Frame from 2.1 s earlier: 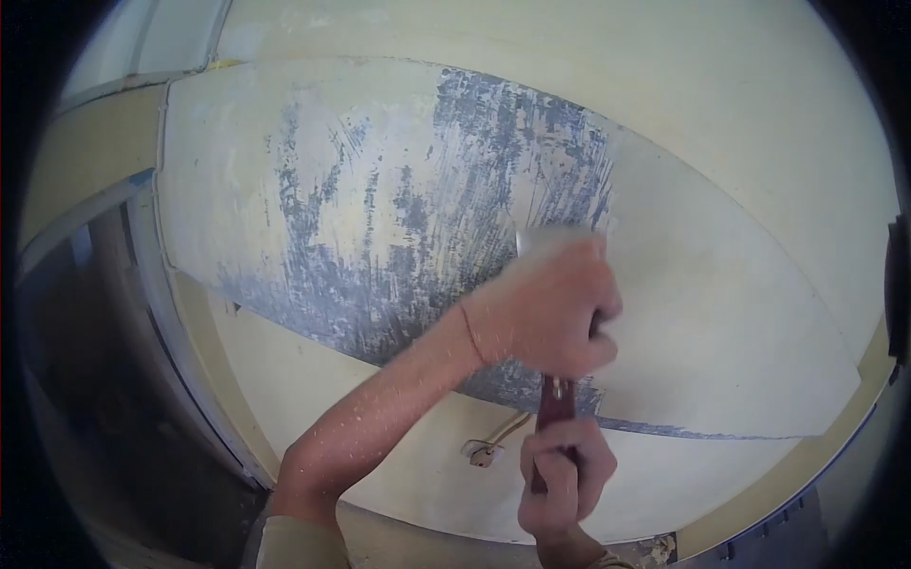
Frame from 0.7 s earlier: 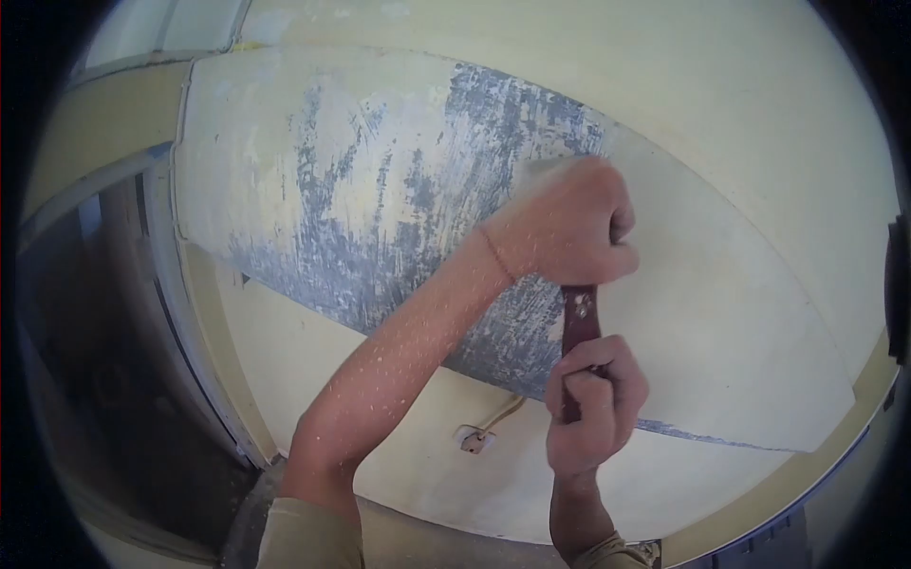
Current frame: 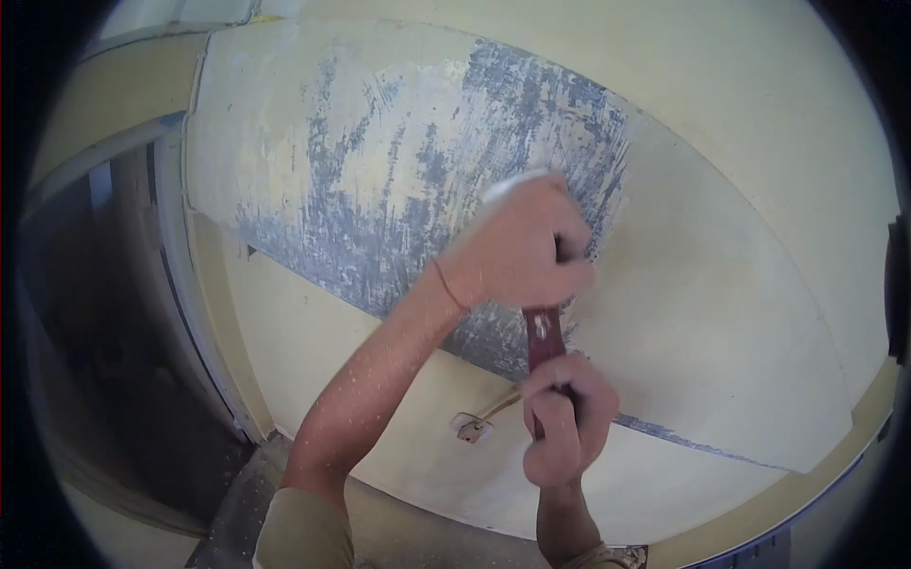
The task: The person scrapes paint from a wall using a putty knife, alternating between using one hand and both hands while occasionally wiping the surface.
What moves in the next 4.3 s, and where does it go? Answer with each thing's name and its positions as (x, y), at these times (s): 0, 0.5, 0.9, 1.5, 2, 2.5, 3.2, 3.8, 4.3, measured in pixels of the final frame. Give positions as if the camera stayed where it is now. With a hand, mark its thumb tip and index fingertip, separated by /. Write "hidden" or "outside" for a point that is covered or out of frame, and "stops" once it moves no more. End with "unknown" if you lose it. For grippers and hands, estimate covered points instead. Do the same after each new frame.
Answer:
putty knife with dark red handle: (541, 309) (527, 340) (504, 327) (466, 322) outside (480, 532) outside outside outside
left hand: (570, 281)/(539, 268) (559, 295)/(526, 283) (531, 287)/(499, 277) (497, 285)/(462, 287) outside (371, 529)/(375, 527) outside outside outside
right hand: (548, 400)/(531, 402) (527, 408)/(515, 412) (508, 408)/(497, 410) (477, 401)/(472, 404) outside (465, 553)/(464, 557) outside outside outside

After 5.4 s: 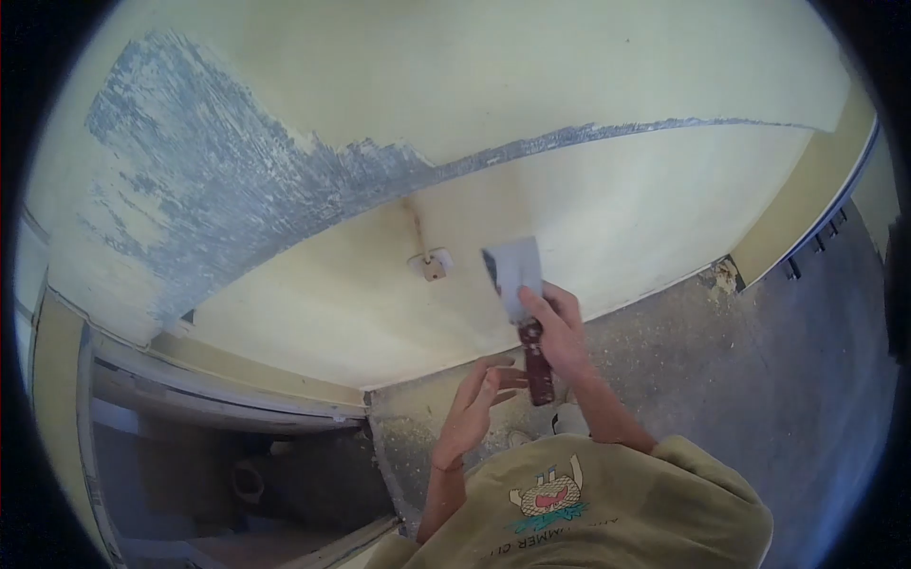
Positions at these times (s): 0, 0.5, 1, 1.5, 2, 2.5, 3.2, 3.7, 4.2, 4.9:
putty knife with dark red handle: (527, 319) (475, 268) (468, 249) (475, 243) (476, 240) (471, 234) (491, 283) (453, 418) (490, 382) (529, 381)
left hand: (505, 369)/(510, 362) (481, 299)/(489, 291) (480, 278)/(485, 265) (489, 276)/(493, 265) (491, 272)/(497, 265) (488, 263)/(494, 254) (496, 308)/(505, 312) (455, 434)/(455, 433) (492, 416)/(487, 396) (301, 217)/(230, 236)
right hand: (523, 296)/(515, 292) (466, 195)/(471, 205) (463, 176)/(467, 188) (468, 166)/(473, 183) (467, 162)/(473, 180) (456, 157)/(463, 170) (478, 213)/(488, 224) (526, 402)/(547, 399) (486, 377)/(483, 387) (519, 374)/(519, 373)

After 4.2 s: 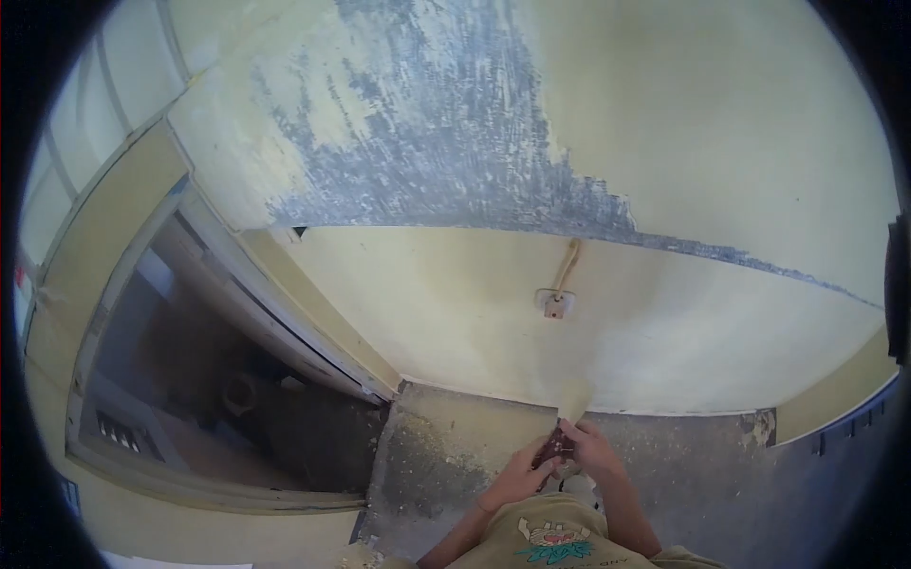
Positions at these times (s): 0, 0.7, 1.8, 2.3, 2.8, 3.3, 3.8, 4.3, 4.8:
putty knife with dark red handle: (564, 427) (588, 441) (603, 441) (613, 445) (577, 332) (526, 271) (510, 257) (512, 248) (538, 272)
left hand: (554, 457)/(554, 437) (502, 210)/(427, 187) (598, 245)/(543, 195) (517, 221)/(457, 185) (528, 273)/(535, 276) (484, 213)/(500, 229) (458, 193)/(476, 211) (460, 187)/(477, 210) (489, 216)/(505, 238)
right hand: (563, 421)/(552, 429) (584, 431)/(583, 431) (602, 426)/(597, 431) (612, 431)/(607, 435) (567, 314)/(564, 300) (528, 329)/(541, 271) (515, 307)/(522, 256) (521, 299)/(525, 250) (548, 325)/(557, 278)

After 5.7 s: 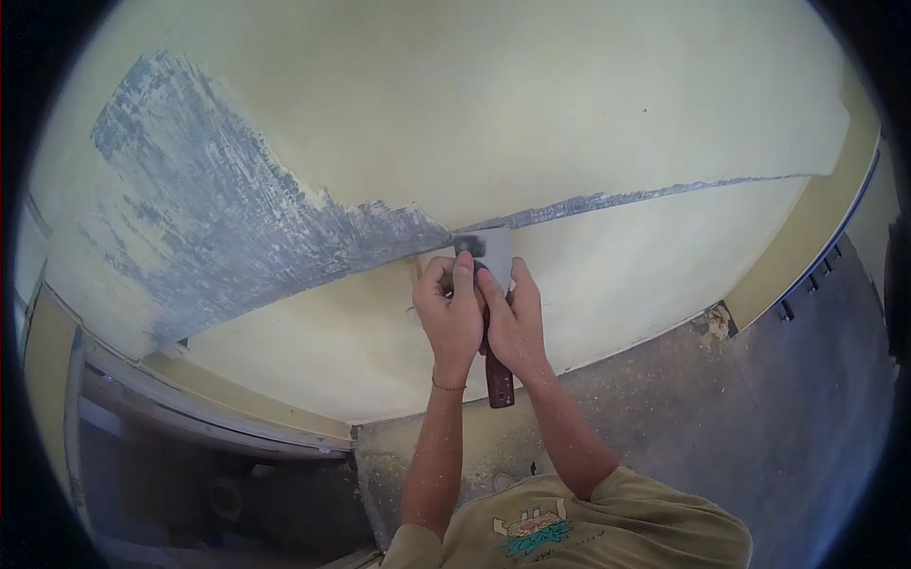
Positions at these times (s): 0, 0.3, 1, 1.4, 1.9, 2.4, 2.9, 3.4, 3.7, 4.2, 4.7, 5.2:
putty knife with dark red handle: (491, 313) (490, 312) (494, 310) (490, 287) (493, 290) (485, 277) (488, 286) (487, 293) (503, 316) (475, 369) (472, 321) (460, 324)
left hand: (463, 254)/(470, 283) (461, 252)/(467, 281) (454, 245)/(462, 278) (447, 242)/(459, 271) (445, 234)/(465, 263) (421, 221)/(448, 255) (424, 229)/(449, 266) (427, 232)/(451, 269) (457, 363)/(466, 365) (429, 319)/(426, 336) (422, 271)/(414, 282) (506, 311)/(468, 308)
right hand: (485, 271)/(487, 277) (481, 262)/(481, 265) (478, 261)/(482, 260) (475, 252)/(478, 250) (476, 251)/(481, 250) (458, 237)/(464, 226) (463, 246)/(473, 246) (464, 250)/(471, 253) (488, 294)/(489, 285) (461, 380)/(463, 345) (497, 373)/(497, 327) (475, 365)/(476, 339)

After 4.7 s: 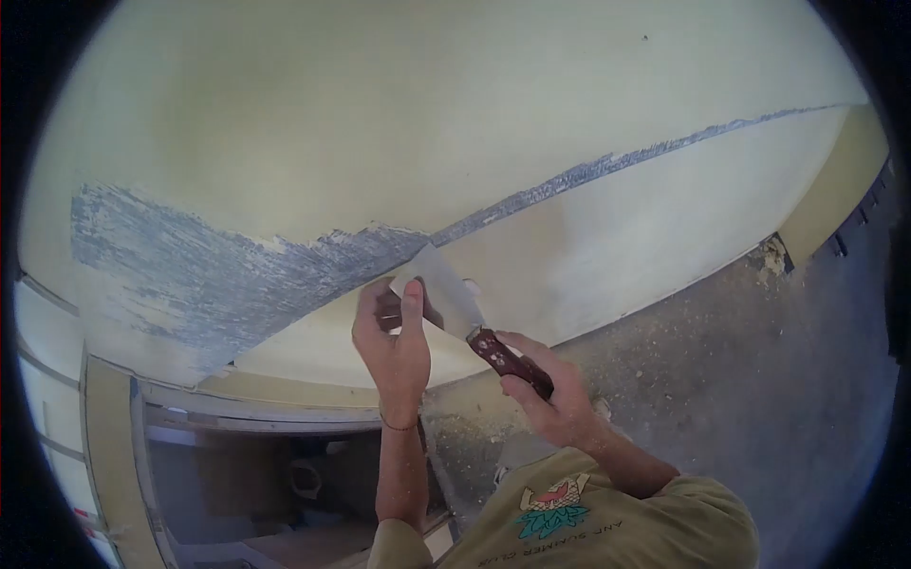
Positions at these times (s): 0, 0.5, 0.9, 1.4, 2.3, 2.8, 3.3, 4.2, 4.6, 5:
putty knife with dark red handle: (471, 330) (458, 334) (474, 332) (484, 325) (461, 321) (480, 318) (460, 319) (470, 320) (443, 316) (455, 324)
left hand: (406, 285)/(403, 294) (507, 316)/(464, 317) (517, 307)/(470, 314) (520, 297)/(479, 309) (514, 295)/(471, 307) (511, 319)/(484, 320) (493, 324)/(469, 321) (493, 315)/(470, 315) (480, 312)/(461, 312) (474, 317)/(450, 317)
right hand: (504, 382)/(502, 331) (479, 376)/(480, 346) (493, 372)/(491, 352) (503, 359)/(502, 337) (491, 358)/(490, 339) (500, 357)/(501, 346) (487, 360)/(489, 356) (490, 355)/(492, 353) (478, 353)/(484, 352) (471, 357)/(474, 352)

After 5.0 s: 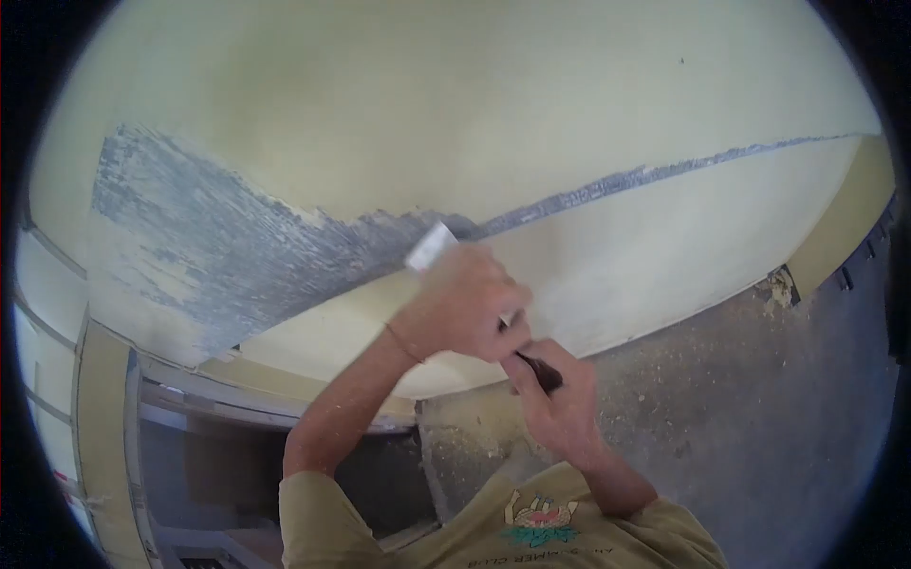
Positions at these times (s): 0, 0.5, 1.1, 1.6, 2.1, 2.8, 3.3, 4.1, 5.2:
putty knife with dark red handle: (488, 316) (476, 310) (486, 308) (476, 308) (462, 307) (472, 308) (474, 307) (469, 302) (593, 403)
left hand: (507, 311)/(484, 309) (501, 308)/(476, 302) (517, 314)/(495, 307) (513, 308)/(490, 305) (499, 301)/(481, 301) (510, 304)/(482, 297) (510, 303)/(477, 293) (512, 298)/(479, 293) (352, 250)/(252, 243)
right hand: (501, 351)/(504, 346) (496, 352)/(500, 349) (506, 360)/(509, 358) (501, 357)/(504, 357) (490, 355)/(491, 359) (497, 347)/(498, 351) (496, 354)/(498, 359) (491, 344)/(492, 342) (608, 424)/(607, 415)

